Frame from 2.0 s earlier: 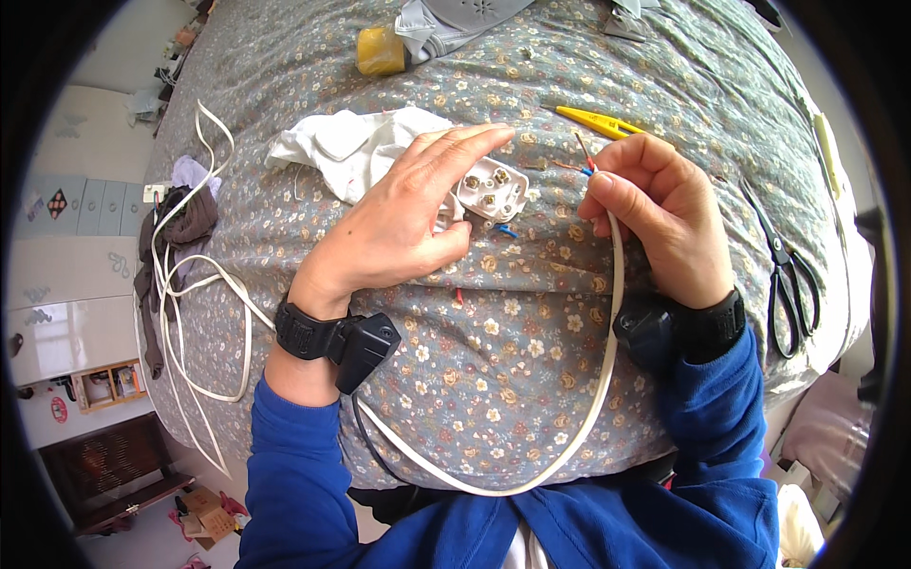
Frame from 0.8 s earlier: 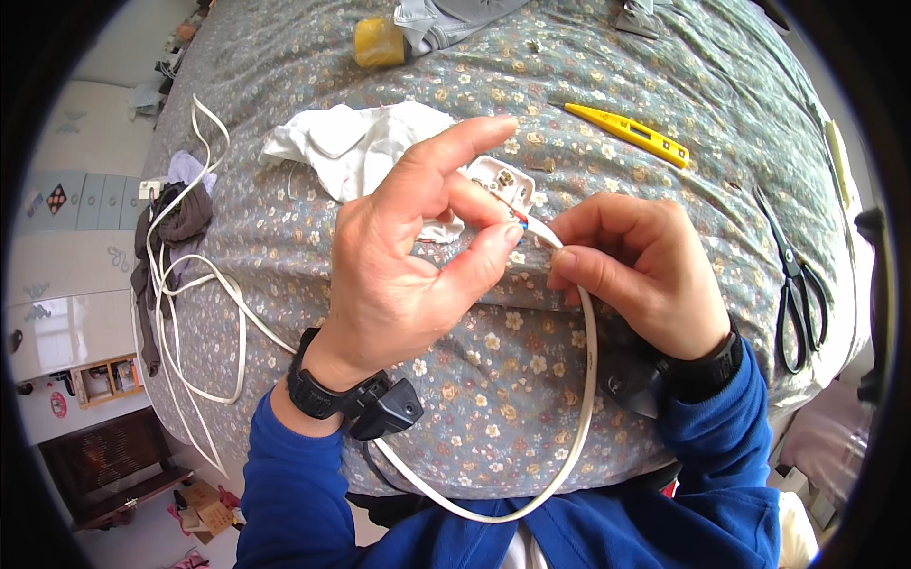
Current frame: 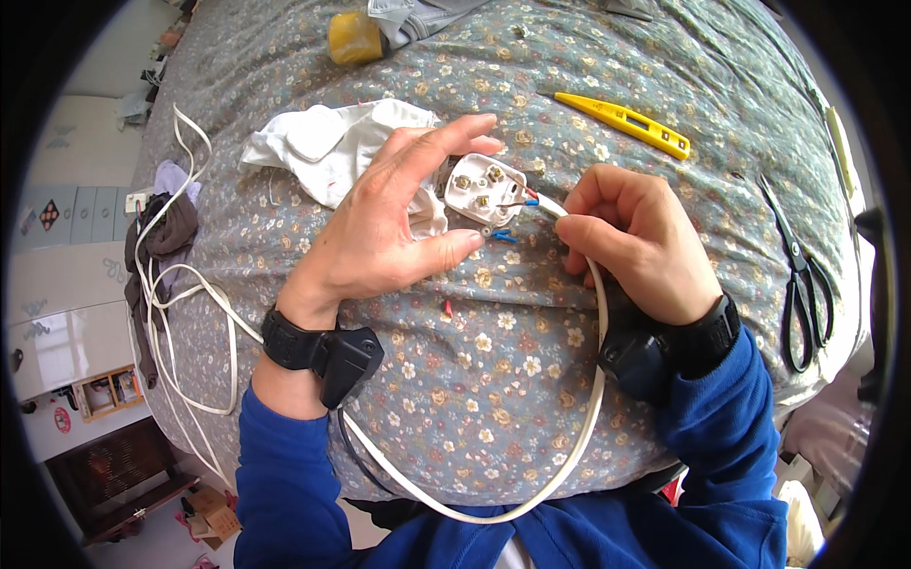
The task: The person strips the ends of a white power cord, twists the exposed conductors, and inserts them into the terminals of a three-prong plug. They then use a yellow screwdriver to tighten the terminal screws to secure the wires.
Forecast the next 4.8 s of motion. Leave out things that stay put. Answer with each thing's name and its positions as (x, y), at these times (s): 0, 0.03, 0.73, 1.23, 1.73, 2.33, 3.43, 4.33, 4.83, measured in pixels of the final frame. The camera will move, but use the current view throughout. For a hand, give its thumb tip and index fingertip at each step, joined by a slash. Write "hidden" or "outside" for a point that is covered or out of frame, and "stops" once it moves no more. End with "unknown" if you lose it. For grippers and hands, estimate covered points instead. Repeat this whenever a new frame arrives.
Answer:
white three-prong plug body: (484, 191) (484, 191) (478, 205) (475, 205) (481, 209) (486, 211) (495, 214) (475, 205) (473, 202)
left hand: (451, 239)/(486, 121) (454, 238)/(486, 121) (451, 237)/(467, 133) (460, 244)/(465, 145) (449, 243)/(463, 142) (462, 244)/(481, 147) (476, 244)/(500, 168) (468, 245)/(470, 159) (469, 240)/(465, 148)
right hand: (561, 223)/(558, 222) (562, 223)/(556, 219) (549, 229)/(556, 234) (539, 229)/(548, 232) (537, 231)/(547, 238) (536, 234)/(546, 238) (529, 220)/(556, 215) (513, 214)/(529, 213) (516, 216)/(509, 210)

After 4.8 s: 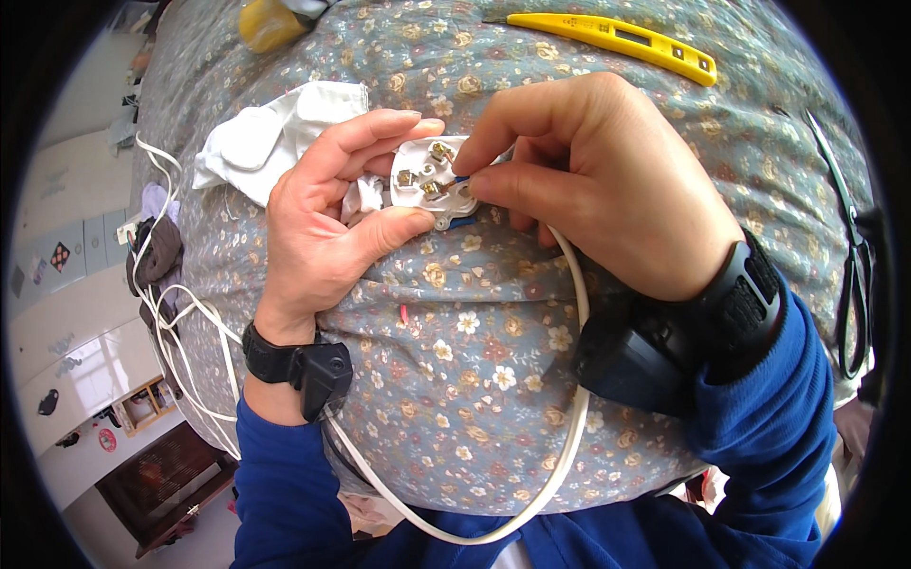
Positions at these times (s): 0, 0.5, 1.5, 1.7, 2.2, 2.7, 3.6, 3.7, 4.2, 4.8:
white three-prong plug body: (430, 175) (442, 174) (459, 174) (454, 176) (446, 173) (437, 168) (443, 180) (447, 178) (449, 184) (447, 186)
left hand: (432, 223)/(408, 111) (441, 224)/(424, 126) (458, 218)/(449, 131) (449, 218)/(445, 140) (439, 182)/(431, 154) (448, 194)/(424, 135) (447, 245)/(420, 132) (445, 242)/(423, 141) (450, 243)/(430, 152) (444, 233)/(432, 151)
right hand: (480, 187)/(470, 180) (489, 172)/(476, 168) (520, 183)/(505, 179) (512, 185)/(499, 178) (490, 175)/(482, 170) (488, 175)/(475, 138) (483, 214)/(488, 201) (485, 213)/(490, 200) (491, 214)/(503, 204) (477, 229)/(483, 202)

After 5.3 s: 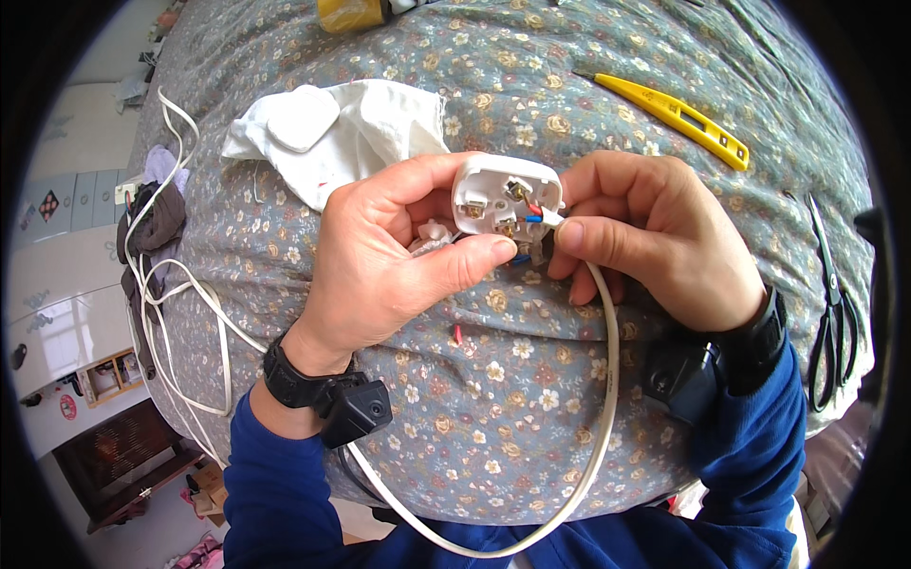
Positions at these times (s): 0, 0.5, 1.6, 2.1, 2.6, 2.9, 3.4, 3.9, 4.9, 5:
white three-prong plug body: (505, 195) (508, 200) (494, 324) (510, 199) (515, 203) (519, 202) (523, 190) (521, 184) (503, 173) (498, 168)
white power cord: (596, 455) (603, 451) (580, 464) (597, 465) (611, 464) (608, 468) (603, 469) (599, 469) stops
left hand: (502, 249)/(492, 162) (504, 253)/(500, 164) (501, 330)/(454, 249) (502, 258)/(490, 193) (502, 262)/(494, 200) (509, 260)/(501, 194) (505, 249)/(503, 183) (508, 236)/(506, 180) (501, 207)/(500, 176) (493, 199)/(492, 173)
right hand: (553, 225)/(549, 227) (544, 230)/(550, 234) (575, 316)/(553, 284) (543, 241)/(555, 239) (540, 251)/(542, 240) (536, 245)/(542, 239) (541, 232)/(544, 226) (538, 228)/(536, 226) (535, 226)/(533, 218) (537, 236)/(541, 234)

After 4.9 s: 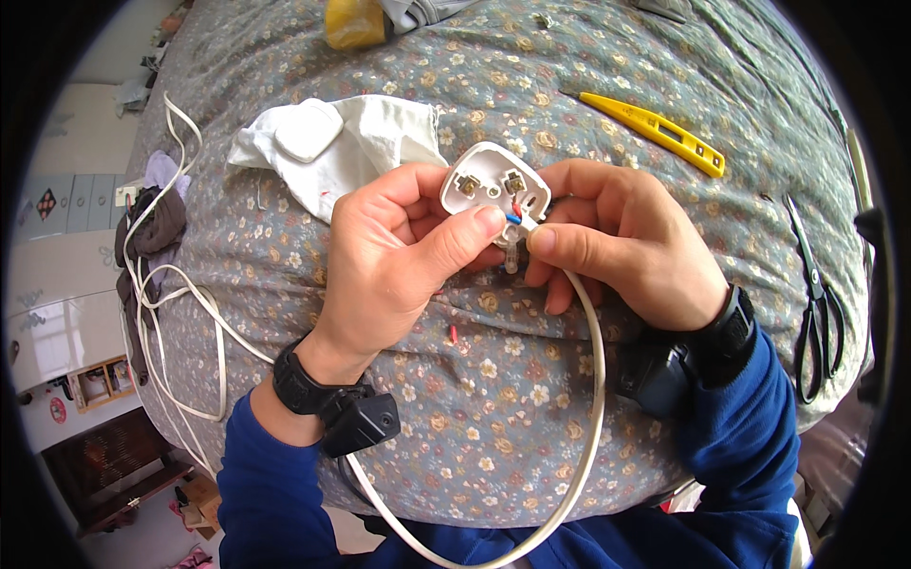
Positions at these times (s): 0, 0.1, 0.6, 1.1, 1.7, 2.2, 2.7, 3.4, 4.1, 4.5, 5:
white three-prong plug body: (494, 185) (490, 180) (492, 182) (510, 193) (513, 194) (500, 182) (497, 182) (496, 181) (506, 193) (489, 176) (485, 182)
white power cord: (587, 462) (587, 460) (587, 454) (584, 461) (582, 462) (579, 462) (571, 466) (575, 462) (580, 460) (573, 463) (566, 470)
left hand: (492, 215)/(492, 188) (485, 208)/(484, 186) (490, 216)/(490, 188) (511, 230)/(501, 199) (516, 233)/(506, 205) (501, 216)/(494, 196) (498, 214)/(493, 191) (497, 216)/(490, 188) (509, 234)/(500, 207) (484, 205)/(488, 188) (483, 218)/(479, 192)
right hand: (523, 232)/(521, 227) (525, 242)/(529, 242) (533, 230)/(551, 256) (527, 221)/(521, 207) (532, 212)/(523, 213) (528, 214)/(521, 204) (532, 219)/(535, 242) (530, 212)/(523, 220) (534, 199)/(527, 221) (559, 186)/(527, 202) (683, 140)/(698, 94)

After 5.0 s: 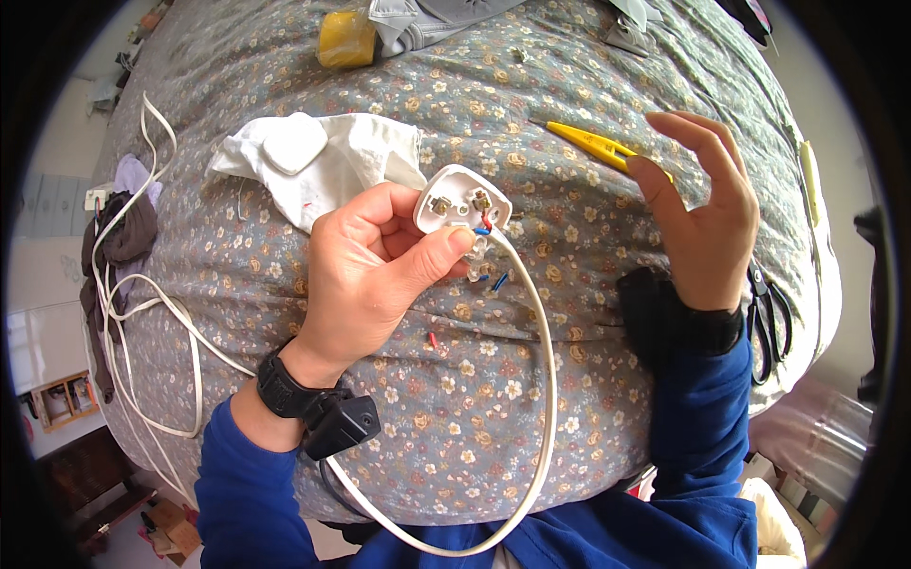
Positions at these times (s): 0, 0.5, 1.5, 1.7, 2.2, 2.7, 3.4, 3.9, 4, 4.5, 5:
white three-prong plug body: (463, 202) (459, 195) (468, 201) (460, 194) (453, 191) (456, 198) (440, 201) (432, 203) (432, 205) (438, 206) (441, 210)
white power cord: (545, 452) (544, 452) (549, 449) (547, 448) (545, 450) (550, 447) (533, 446) (527, 442) (526, 446) (527, 427) (525, 409)
yellow tester screwdriver: (605, 149) (605, 149) (605, 149) (605, 149) (605, 149) (605, 149) (605, 149) (605, 149) (610, 154) (589, 185) (571, 217)
left hand: (461, 234)/(456, 211) (462, 225)/(455, 209) (468, 233)/(462, 212) (463, 225)/(452, 207) (456, 219)/(447, 205) (460, 227)/(447, 185) (464, 220)/(445, 185) (461, 221)/(441, 194) (461, 223)/(442, 196) (464, 227)/(447, 199) (465, 235)/(449, 199)
right hand: (636, 165)/(653, 126) (511, 234)/(529, 225) (500, 233)/(501, 198) (501, 243)/(500, 222) (492, 226)/(491, 220) (492, 224)/(496, 231) (472, 249)/(481, 237) (645, 151)/(652, 121) (631, 169)/(635, 139) (618, 261)/(598, 130) (687, 254)/(600, 204)

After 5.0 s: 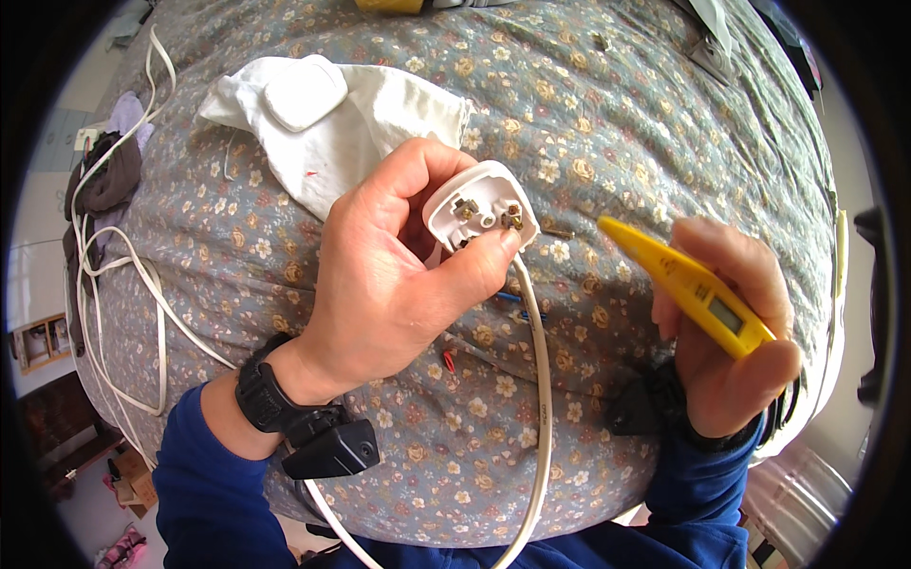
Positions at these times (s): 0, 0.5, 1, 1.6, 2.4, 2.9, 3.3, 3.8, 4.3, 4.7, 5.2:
white three-prong plug body: (481, 206) (482, 206) (482, 206) (492, 218) (485, 207) (472, 193) (479, 197) (481, 194) (470, 190) (475, 194) (480, 196)
white power cord: (542, 467) (543, 469) (543, 471) (541, 475) (542, 474) (544, 477) (545, 483) (549, 483) (544, 482) (541, 498) (539, 505)
yellow tester screwdriver: (697, 292) (655, 301) (649, 307) (631, 307) (689, 275) (718, 218) (718, 218) (718, 218) (718, 218) (718, 218) (705, 182)
right hand: (784, 361)/(675, 246) (668, 313)/(624, 239) (648, 323)/(616, 254) (608, 305)/(577, 256) (694, 285)/(664, 229) (773, 203)/(830, 173) (528, 293)/(552, 297) (535, 276)/(547, 289) (529, 294)/(549, 286) (763, 235)/(784, 187) (708, 223)/(712, 179)

